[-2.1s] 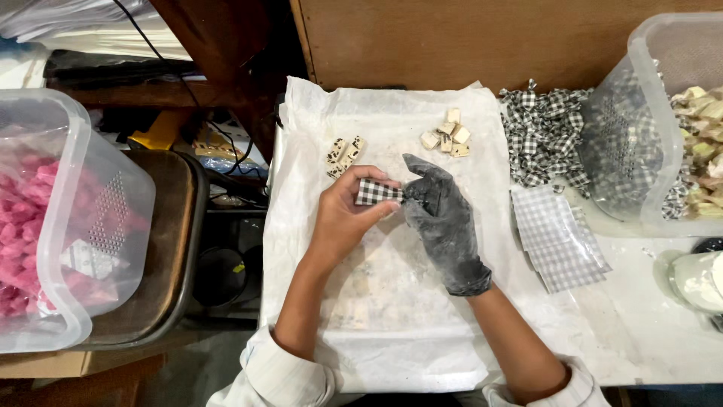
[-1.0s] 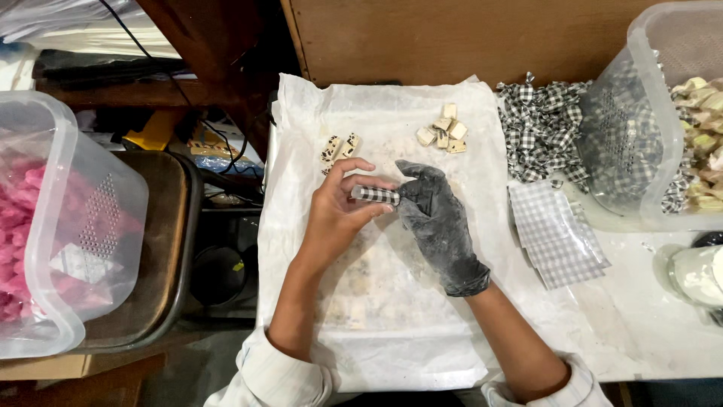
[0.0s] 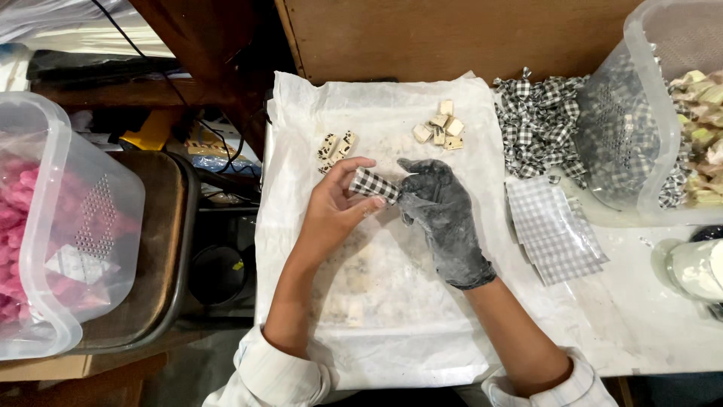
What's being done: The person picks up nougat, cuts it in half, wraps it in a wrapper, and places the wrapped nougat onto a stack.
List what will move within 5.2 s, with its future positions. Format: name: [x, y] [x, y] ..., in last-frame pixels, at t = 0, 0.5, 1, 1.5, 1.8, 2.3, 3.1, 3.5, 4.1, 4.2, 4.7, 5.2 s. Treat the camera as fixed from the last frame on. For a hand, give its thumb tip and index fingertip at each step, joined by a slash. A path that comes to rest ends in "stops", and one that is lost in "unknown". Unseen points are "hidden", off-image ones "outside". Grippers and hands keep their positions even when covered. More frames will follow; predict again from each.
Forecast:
nougat in black-and-white checkered wrapper: [377, 187] [381, 196] [392, 177] [379, 187] [378, 193] [392, 177] [385, 187] [382, 186] [383, 194] [385, 195] [378, 191] [377, 192]
left hand: [384, 202]/[371, 160] [385, 213]/[377, 176] [390, 207]/[382, 169] [388, 200]/[382, 179] [386, 207]/[380, 170] [388, 207]/[378, 174] [385, 204]/[374, 166] [389, 205]/[383, 175] [379, 196]/[384, 176] [382, 198]/[387, 180] [380, 201]/[375, 177] [377, 196]/[372, 179]
right hand: [398, 199]/[411, 163] [391, 205]/[383, 175] [408, 191]/[416, 158] [392, 201]/[404, 162] [396, 201]/[409, 167] [394, 202]/[404, 181] [397, 200]/[389, 176] [388, 204]/[397, 183] [382, 197]/[399, 181] [386, 196]/[402, 181] [397, 191]/[413, 186] [390, 190]/[402, 182]

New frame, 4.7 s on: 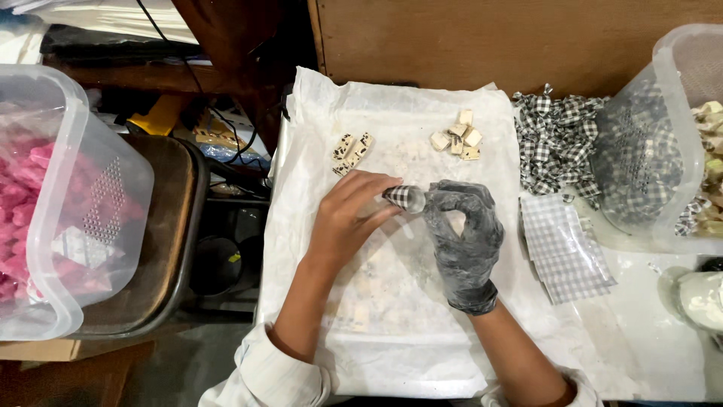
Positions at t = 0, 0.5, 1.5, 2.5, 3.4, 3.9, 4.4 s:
left hand: [402, 207]/[400, 182] [399, 202]/[397, 184] [404, 219]/[411, 201] [400, 213]/[413, 194] [398, 206]/[417, 176] [403, 206]/[407, 185] [400, 200]/[413, 182]
right hand: [418, 198]/[435, 194] [414, 196]/[425, 189] [420, 200]/[429, 192] [404, 215]/[422, 198] [406, 208]/[424, 194] stops

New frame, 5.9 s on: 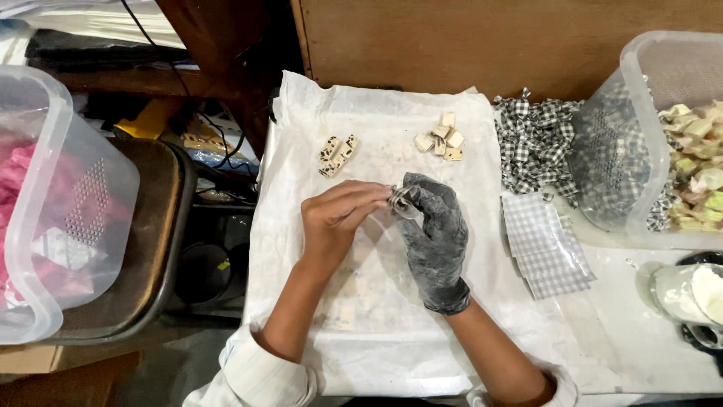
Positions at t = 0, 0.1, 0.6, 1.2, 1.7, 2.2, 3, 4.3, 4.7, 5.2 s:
nougat in black-and-white checkered wrapper: [400, 199] [402, 199] [404, 205] [403, 206] [401, 200] [399, 206] [389, 197] [389, 205] stops
left hand: [385, 203]/[390, 198] [387, 200]/[393, 193] [390, 203]/[403, 184] [393, 212]/[404, 194] [394, 215]/[408, 195] [401, 221]/[409, 200] [392, 213]/[395, 183] [386, 215]/[390, 207] [390, 215]/[390, 194] [389, 212]/[393, 198]
right hand: [389, 202]/[406, 188] [393, 201]/[408, 188] [401, 205]/[407, 196] [403, 213]/[424, 196] [410, 205]/[425, 190] [412, 199]/[421, 189] [399, 204]/[409, 182] [400, 216]/[405, 192] [400, 210]/[407, 193] [396, 211]/[397, 193]

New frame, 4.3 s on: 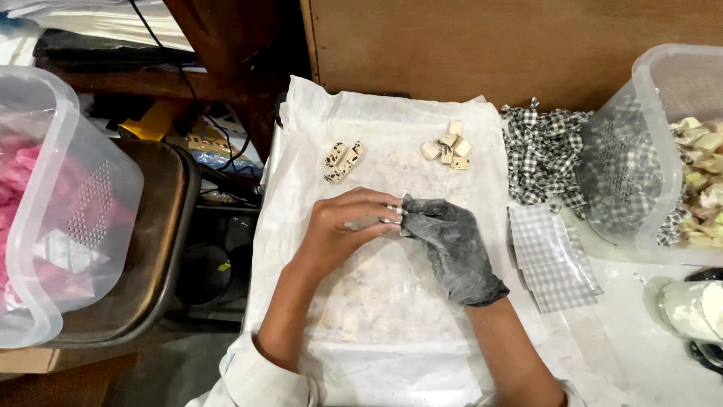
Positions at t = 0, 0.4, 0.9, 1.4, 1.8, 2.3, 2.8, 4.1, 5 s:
left hand: [394, 226]/[398, 218] [397, 226]/[397, 204] [396, 223]/[400, 208] [400, 226]/[400, 189] [388, 211]/[384, 192] [397, 210]/[394, 188] [399, 217]/[397, 192] [410, 235]/[407, 187] [397, 214]/[399, 193]
right hand: [406, 225]/[410, 201] [406, 220]/[414, 203] [402, 221]/[404, 202] [414, 218]/[418, 203] [411, 214]/[425, 191] [405, 216]/[420, 199] [399, 209]/[408, 194] [419, 215]/[433, 177] [406, 209]/[431, 180]

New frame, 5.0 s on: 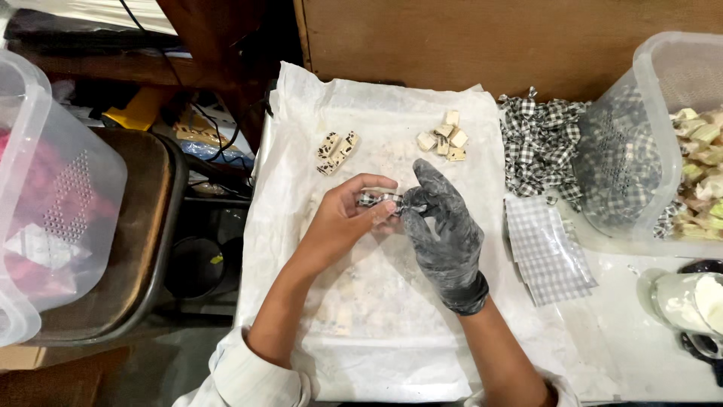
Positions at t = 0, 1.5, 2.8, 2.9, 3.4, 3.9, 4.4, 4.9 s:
nougat in black-and-white checkered wrapper: [389, 202] [391, 214] [403, 195] [401, 196] [397, 197] [388, 196] [393, 198] [382, 201]
left hand: [392, 206]/[394, 184] [391, 215]/[403, 209] [399, 211]/[400, 189] [393, 205]/[396, 189] [394, 211]/[391, 196] [395, 206]/[394, 187] [394, 210]/[396, 184] [389, 205]/[387, 188]
right hand: [402, 201]/[428, 171] [398, 218]/[406, 178] [415, 208]/[444, 165] [405, 210]/[433, 173] [398, 203]/[423, 175] [403, 203]/[414, 196] [415, 206]/[419, 197] [392, 205]/[400, 195]

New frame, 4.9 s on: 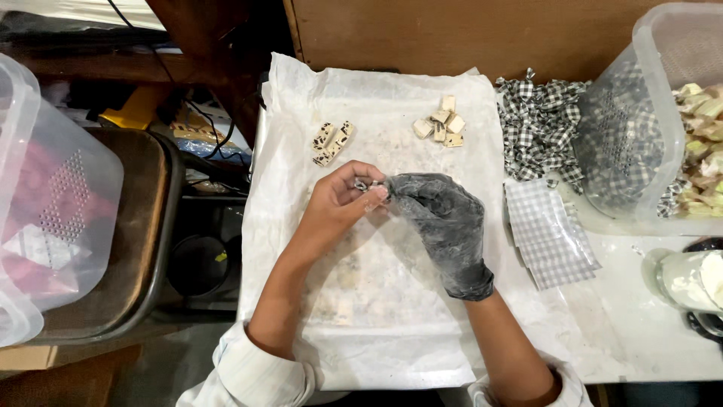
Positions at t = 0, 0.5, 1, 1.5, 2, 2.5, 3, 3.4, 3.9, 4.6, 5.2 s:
nougat in black-and-white checkered wrapper: [378, 190] [383, 187] [387, 191] [397, 182] [395, 187] [395, 193] [384, 178] [387, 178] [392, 182] [393, 190] [405, 181]
left hand: [385, 193]/[382, 177] [393, 203]/[377, 172] [397, 207]/[385, 180] [376, 182]/[383, 168] [382, 187]/[381, 177] [375, 191]/[380, 190] [367, 177]/[366, 172] [371, 179]/[369, 172] [375, 181]/[370, 171] [376, 191]/[358, 198] [374, 175]/[354, 150]
right hand: [388, 193]/[396, 183] [395, 189]/[412, 160] [402, 189]/[417, 159] [409, 183]/[441, 151] [409, 186]/[424, 160] [410, 202]/[401, 172] [399, 196]/[438, 156] [396, 186]/[423, 164] [406, 189]/[418, 169] [402, 204]/[406, 168] [433, 166]/[429, 148]

